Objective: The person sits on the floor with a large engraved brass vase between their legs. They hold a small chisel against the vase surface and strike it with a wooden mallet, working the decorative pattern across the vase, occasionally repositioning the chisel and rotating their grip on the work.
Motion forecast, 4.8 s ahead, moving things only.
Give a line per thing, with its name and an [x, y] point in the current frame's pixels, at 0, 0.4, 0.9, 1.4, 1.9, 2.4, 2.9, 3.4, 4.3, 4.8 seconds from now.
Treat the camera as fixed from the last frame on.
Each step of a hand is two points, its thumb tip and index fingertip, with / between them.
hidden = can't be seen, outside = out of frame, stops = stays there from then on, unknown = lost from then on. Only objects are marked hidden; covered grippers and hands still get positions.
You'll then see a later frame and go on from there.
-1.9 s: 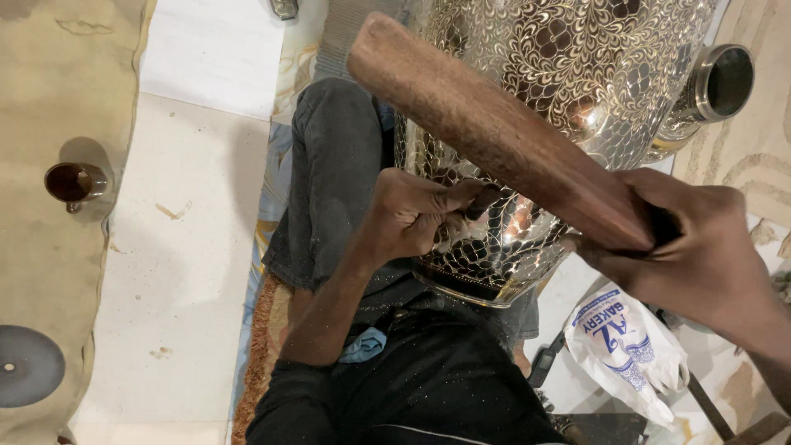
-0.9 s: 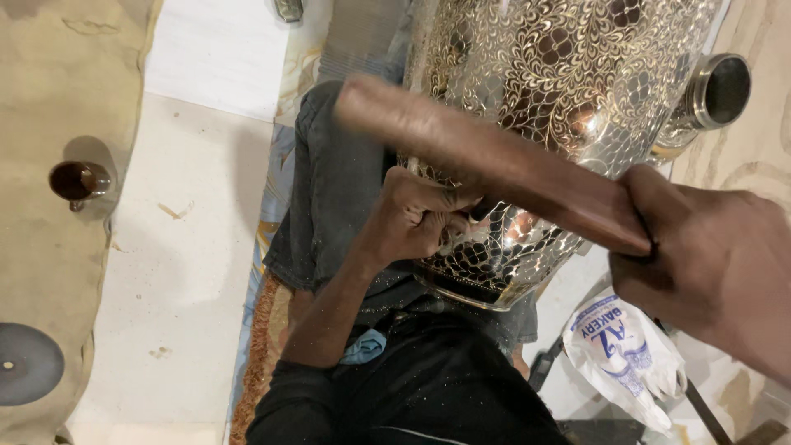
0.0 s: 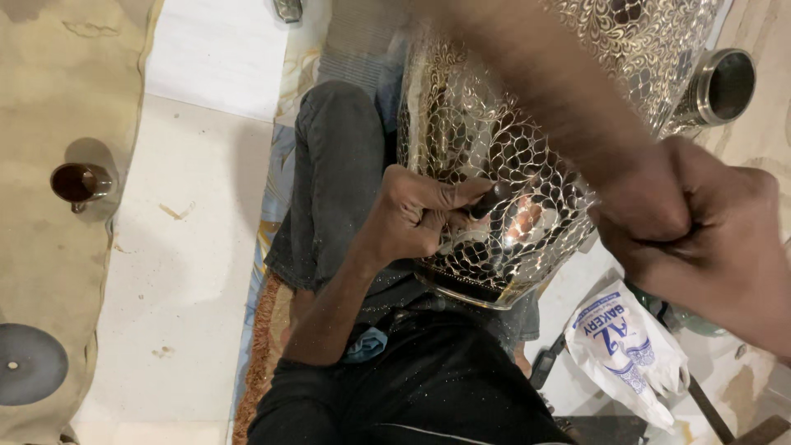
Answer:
wooden mallet stick: [544, 93] [490, 163] [486, 156] [516, 126] [495, 161] [503, 140] [495, 107] [495, 136] [491, 155] [509, 97]
small metal chisel: [487, 201] [480, 208] [482, 208] [481, 189] [476, 200] [480, 192] [481, 186] [478, 191] [477, 198] [483, 191]
left hand: [451, 198]/[486, 184] [462, 195]/[487, 188] [454, 200]/[487, 191] [470, 201]/[483, 174] [461, 184]/[488, 184] [462, 189]/[481, 171] [455, 186]/[477, 171] [459, 184]/[481, 174] [471, 181]/[492, 188] [454, 187]/[484, 175]
right hand: [627, 245]/[634, 204] [628, 257]/[633, 219] [621, 250]/[625, 214] [607, 246]/[607, 204] [642, 241]/[633, 197] [637, 229]/[635, 186] [630, 228]/[640, 191] [634, 240]/[643, 200] [619, 237]/[639, 206] [623, 243]/[634, 196]

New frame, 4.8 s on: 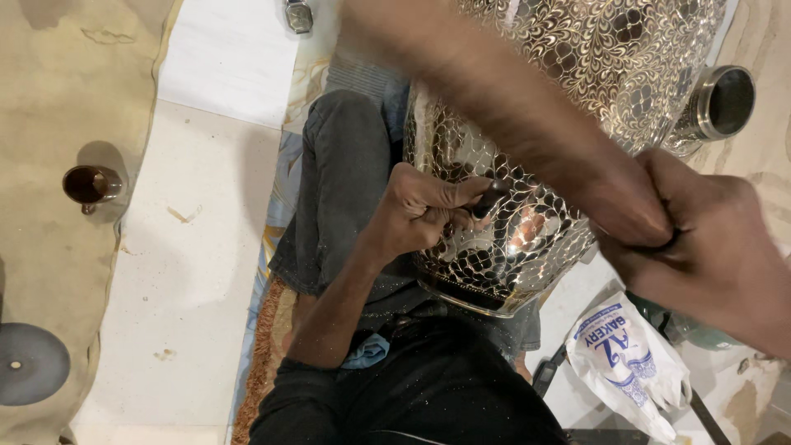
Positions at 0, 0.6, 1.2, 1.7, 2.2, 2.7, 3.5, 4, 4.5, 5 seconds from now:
wooden mallet stick: [513, 109] [544, 103] [509, 153] [502, 150] [587, 126] [609, 68] [465, 52] [476, 74] [469, 131] [489, 172]
large engraved brass vase: [549, 120] [549, 120] [549, 120] [553, 119] [562, 105] [569, 112] stops
left hand: [458, 196]/[488, 185] [447, 210]/[493, 180] [455, 197]/[501, 186] [463, 182]/[491, 182] [476, 199]/[495, 185] [473, 204]/[486, 170] [466, 205]/[484, 171] [471, 199]/[484, 176] [469, 195]/[489, 185] [465, 195]/[490, 193]
right hand: [625, 254]/[636, 208] [629, 250]/[635, 203] [626, 254]/[636, 224] [619, 263]/[629, 229] [581, 268]/[600, 237] [637, 208]/[648, 177] [617, 206]/[622, 180] [629, 207]/[623, 187] [628, 217]/[626, 186] [640, 234]/[646, 196]

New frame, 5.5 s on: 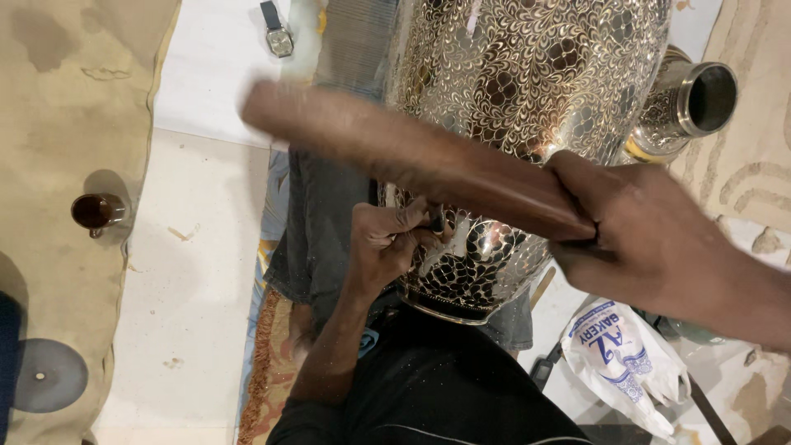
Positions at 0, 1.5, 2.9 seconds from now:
wooden mallet stick: [418, 158] [485, 103] [712, 123]
small metal chisel: [435, 218] [456, 211] [316, 169]
left hand: [427, 209]/[445, 207] [437, 212]/[454, 198] [339, 160]/[317, 125]
right hand: [563, 246]/[568, 219] [584, 244]/[592, 213] [577, 251]/[595, 240]

